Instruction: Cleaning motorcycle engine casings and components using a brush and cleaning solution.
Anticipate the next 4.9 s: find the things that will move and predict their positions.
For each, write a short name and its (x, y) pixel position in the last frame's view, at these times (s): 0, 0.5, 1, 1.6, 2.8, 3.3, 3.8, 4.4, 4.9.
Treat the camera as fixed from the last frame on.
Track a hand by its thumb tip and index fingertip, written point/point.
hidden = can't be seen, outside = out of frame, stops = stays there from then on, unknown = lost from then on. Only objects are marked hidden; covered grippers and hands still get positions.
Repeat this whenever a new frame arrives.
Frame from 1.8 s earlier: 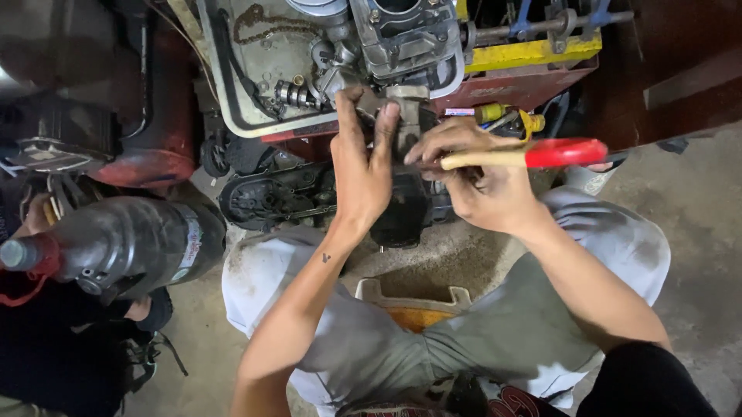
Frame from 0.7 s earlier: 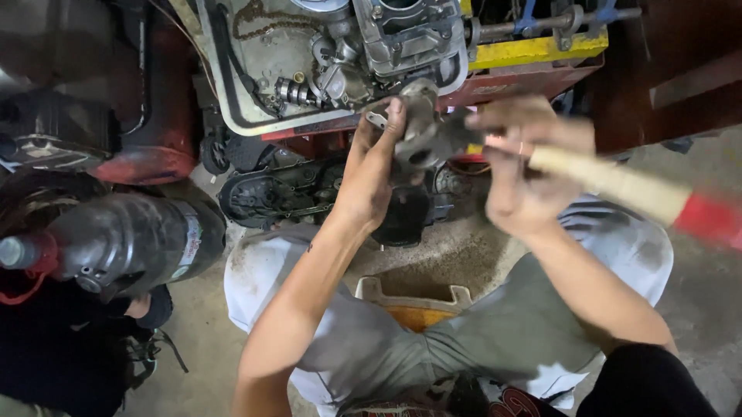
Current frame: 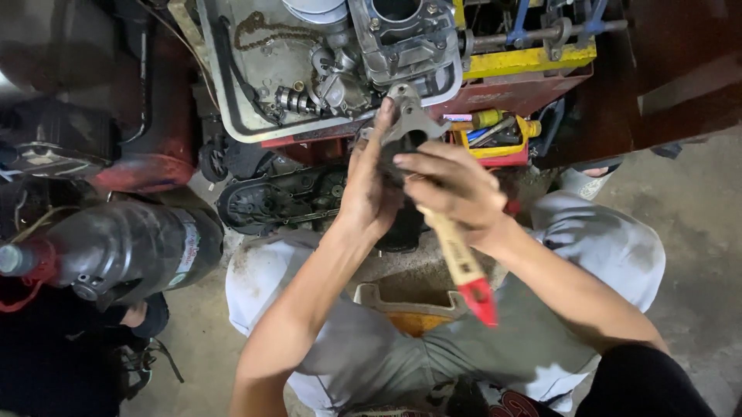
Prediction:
wooden paintbrush with red-tipped handle: (446, 235) (442, 233) (451, 235) (494, 220) (557, 182) (549, 168) (507, 210) (507, 194) (551, 180)
flanged metal intake pipe: (406, 127) (405, 129) (407, 133) (411, 140) (399, 128) (406, 147) (411, 153) (404, 151) (405, 154)
left hand: (387, 107)/(394, 116) (385, 111)/(386, 126) (396, 113)/(394, 121) (403, 112)/(395, 127) (379, 115)/(387, 104) (360, 112)/(401, 99) (366, 120)/(404, 115) (346, 168)/(383, 105) (359, 180)/(384, 98)
right hand: (425, 209)/(415, 171) (425, 217)/(400, 187) (415, 209)/(404, 196) (439, 196)/(435, 149) (478, 142)/(487, 153) (458, 141)/(471, 132) (439, 175)/(434, 166) (434, 177)/(426, 174) (454, 159)/(456, 147)

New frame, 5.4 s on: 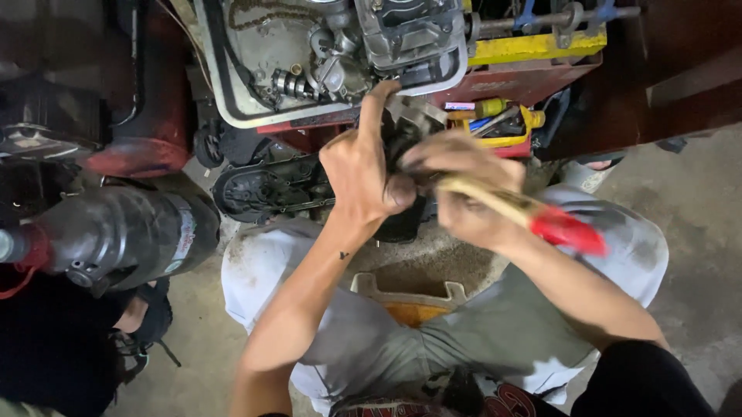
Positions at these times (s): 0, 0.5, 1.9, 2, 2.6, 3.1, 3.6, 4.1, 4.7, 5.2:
wooden paintbrush with red-tipped handle: (493, 199) (506, 151) (508, 184) (530, 180) (521, 178) (527, 179) (529, 195) (503, 216) (504, 211) (559, 155)
flanged metal intake pipe: (413, 134) (418, 137) (414, 139) (415, 145) (412, 143) (408, 144) (407, 148) (407, 151) (404, 146) (408, 140)
left hand: (420, 210)/(396, 81) (411, 207)/(408, 89) (315, 140)/(405, 91) (319, 137)/(411, 93) (305, 134)/(409, 96) (304, 128)/(404, 93) (301, 117)/(412, 98) (318, 109)/(424, 109) stops
right hand: (444, 166)/(429, 155) (441, 156)/(422, 150) (435, 170)/(433, 156) (447, 149)/(452, 131) (439, 160)/(440, 149) (445, 151)/(466, 136) (444, 158)/(443, 154) (430, 167)/(424, 175) (432, 170)/(428, 170) (457, 148)/(480, 128)

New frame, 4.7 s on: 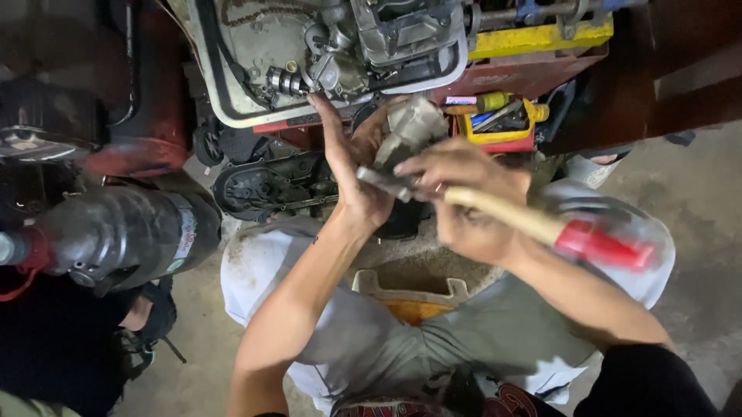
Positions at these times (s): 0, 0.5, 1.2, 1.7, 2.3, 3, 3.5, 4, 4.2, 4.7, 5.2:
wooden paintbrush with red-tipped handle: (504, 211) (560, 153) (541, 174) (566, 131) (517, 66) (518, 68) (538, 37) (494, 106) (545, 44) (483, 133) (515, 128)
flanged metal intake pipe: (401, 145) (405, 139) (395, 141) (414, 120) (416, 91) (397, 72) (400, 84) (407, 88) (414, 96) (410, 90) (406, 99)
left hand: (311, 107)/(421, 99) (315, 107)/(418, 102) (310, 102)/(409, 103) (405, 99)/(425, 100) (375, 55)/(404, 50) (320, 50)/(390, 26) (321, 55)/(405, 38) (333, 52)/(398, 39) (339, 58)/(410, 48) (345, 105)/(411, 30) (364, 142)/(405, 35)
right hand: (430, 169)/(426, 170) (454, 147)/(478, 127) (452, 144)/(454, 147) (464, 133)/(468, 136) (434, 113)/(443, 89) (439, 95)/(460, 63) (448, 83)/(462, 56) (439, 110)/(433, 104) (456, 71)/(454, 72) (442, 118)/(431, 119) (447, 114)/(441, 103)

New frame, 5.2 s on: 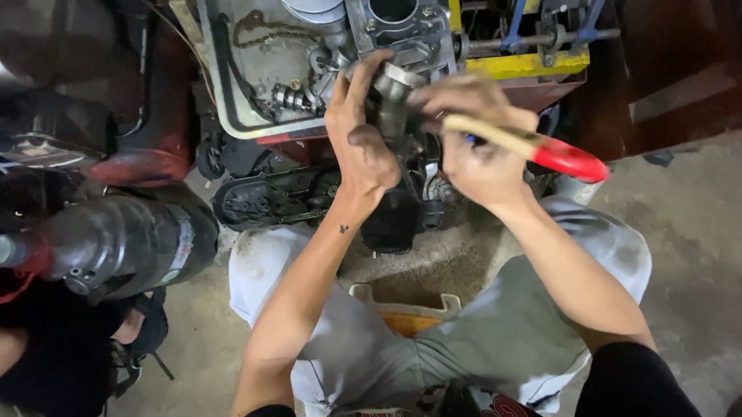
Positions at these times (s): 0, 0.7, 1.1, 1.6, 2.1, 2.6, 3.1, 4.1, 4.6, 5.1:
wooden paintbrush with red-tipped handle: (493, 134) (544, 89) (552, 115) (532, 137) (505, 136) (575, 59) (541, 92) (486, 142) (504, 183) (466, 197)
flanged metal intake pipe: (393, 107) (388, 108) (399, 120) (403, 119) (392, 116) (408, 122) (424, 107) (417, 127) (402, 126) (393, 124)
left hand: (355, 142)/(393, 52) (378, 90)/(407, 47) (393, 137)/(411, 87) (380, 83)/(420, 65) (386, 93)/(405, 68) (401, 92)/(413, 75) (457, 138)/(411, 65) (387, 95)/(414, 86) (368, 106)/(395, 86) (363, 95)/(408, 88)
right hand: (432, 122)/(426, 111) (455, 111)/(474, 83) (465, 113)/(496, 81) (446, 115)/(463, 103) (432, 141)/(438, 120) (540, 63)/(533, 41) (504, 70)/(497, 58) (427, 160)/(457, 122) (460, 176)/(436, 131) (434, 190)/(413, 162)

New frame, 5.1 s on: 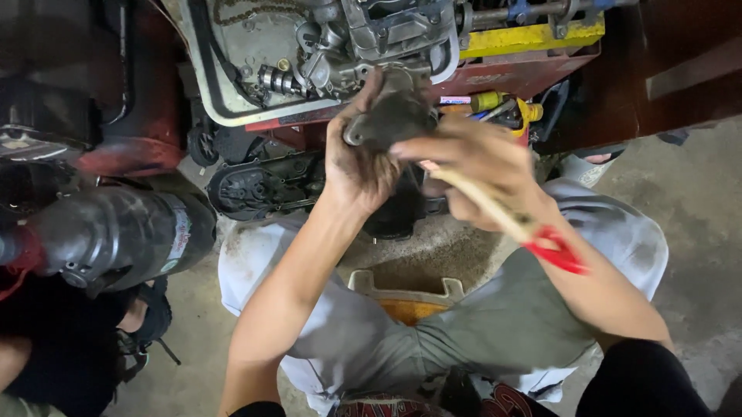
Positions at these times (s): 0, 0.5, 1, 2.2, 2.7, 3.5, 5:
wooden paintbrush with red-tipped handle: (470, 191) (499, 189) (521, 155) (619, 89) (568, 117) (599, 109) (530, 81)
flanged metal intake pipe: (392, 111) (390, 114) (410, 129) (433, 117) (431, 146) (431, 150) (403, 117)
left hand: (359, 79)/(408, 71) (348, 96)/(398, 71) (403, 170)/(391, 50) (435, 153)/(421, 81) (435, 167)/(435, 65) (413, 171)/(442, 76) (400, 94)/(414, 66)
right hand: (436, 183)/(413, 153) (438, 177)/(440, 174) (455, 153)/(437, 137) (558, 98)/(528, 81) (481, 137)/(486, 122) (510, 101)/(520, 83) (465, 125)/(445, 120)

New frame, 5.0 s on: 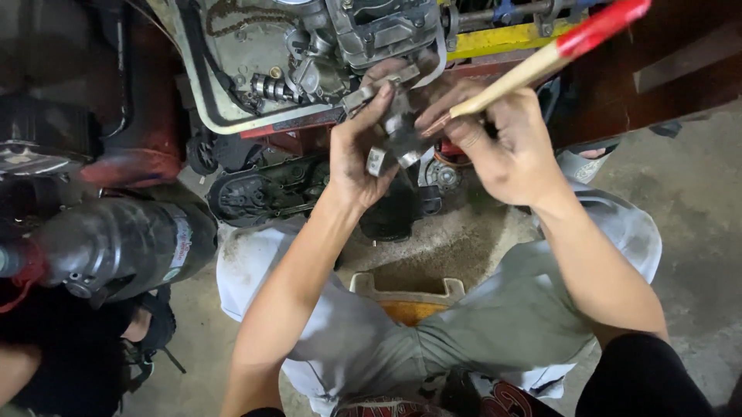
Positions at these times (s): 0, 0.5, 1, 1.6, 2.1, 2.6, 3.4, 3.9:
wooden paintbrush with red-tipped handle: (510, 81) (554, 73) (477, 128) (525, 112) (611, 43) (493, 220) (421, 248) (421, 248)
flanged metal intake pipe: (391, 119) (400, 123) (391, 124) (405, 122) (393, 104) (388, 137) (353, 111) hidden
left hand: (386, 97)/(399, 70) (376, 87)/(415, 72) (387, 100)/(417, 77) (393, 91)/(422, 75) (440, 124)/(407, 81) (428, 129)/(402, 109) (319, 90)/(342, 75) (242, 77)/(238, 64)
right hand: (449, 125)/(430, 121) (469, 110)/(450, 99) (435, 149)/(416, 145) (450, 118)/(440, 109) (540, 84)/(528, 96) (493, 227)/(497, 218) (370, 140)/(375, 116) unknown

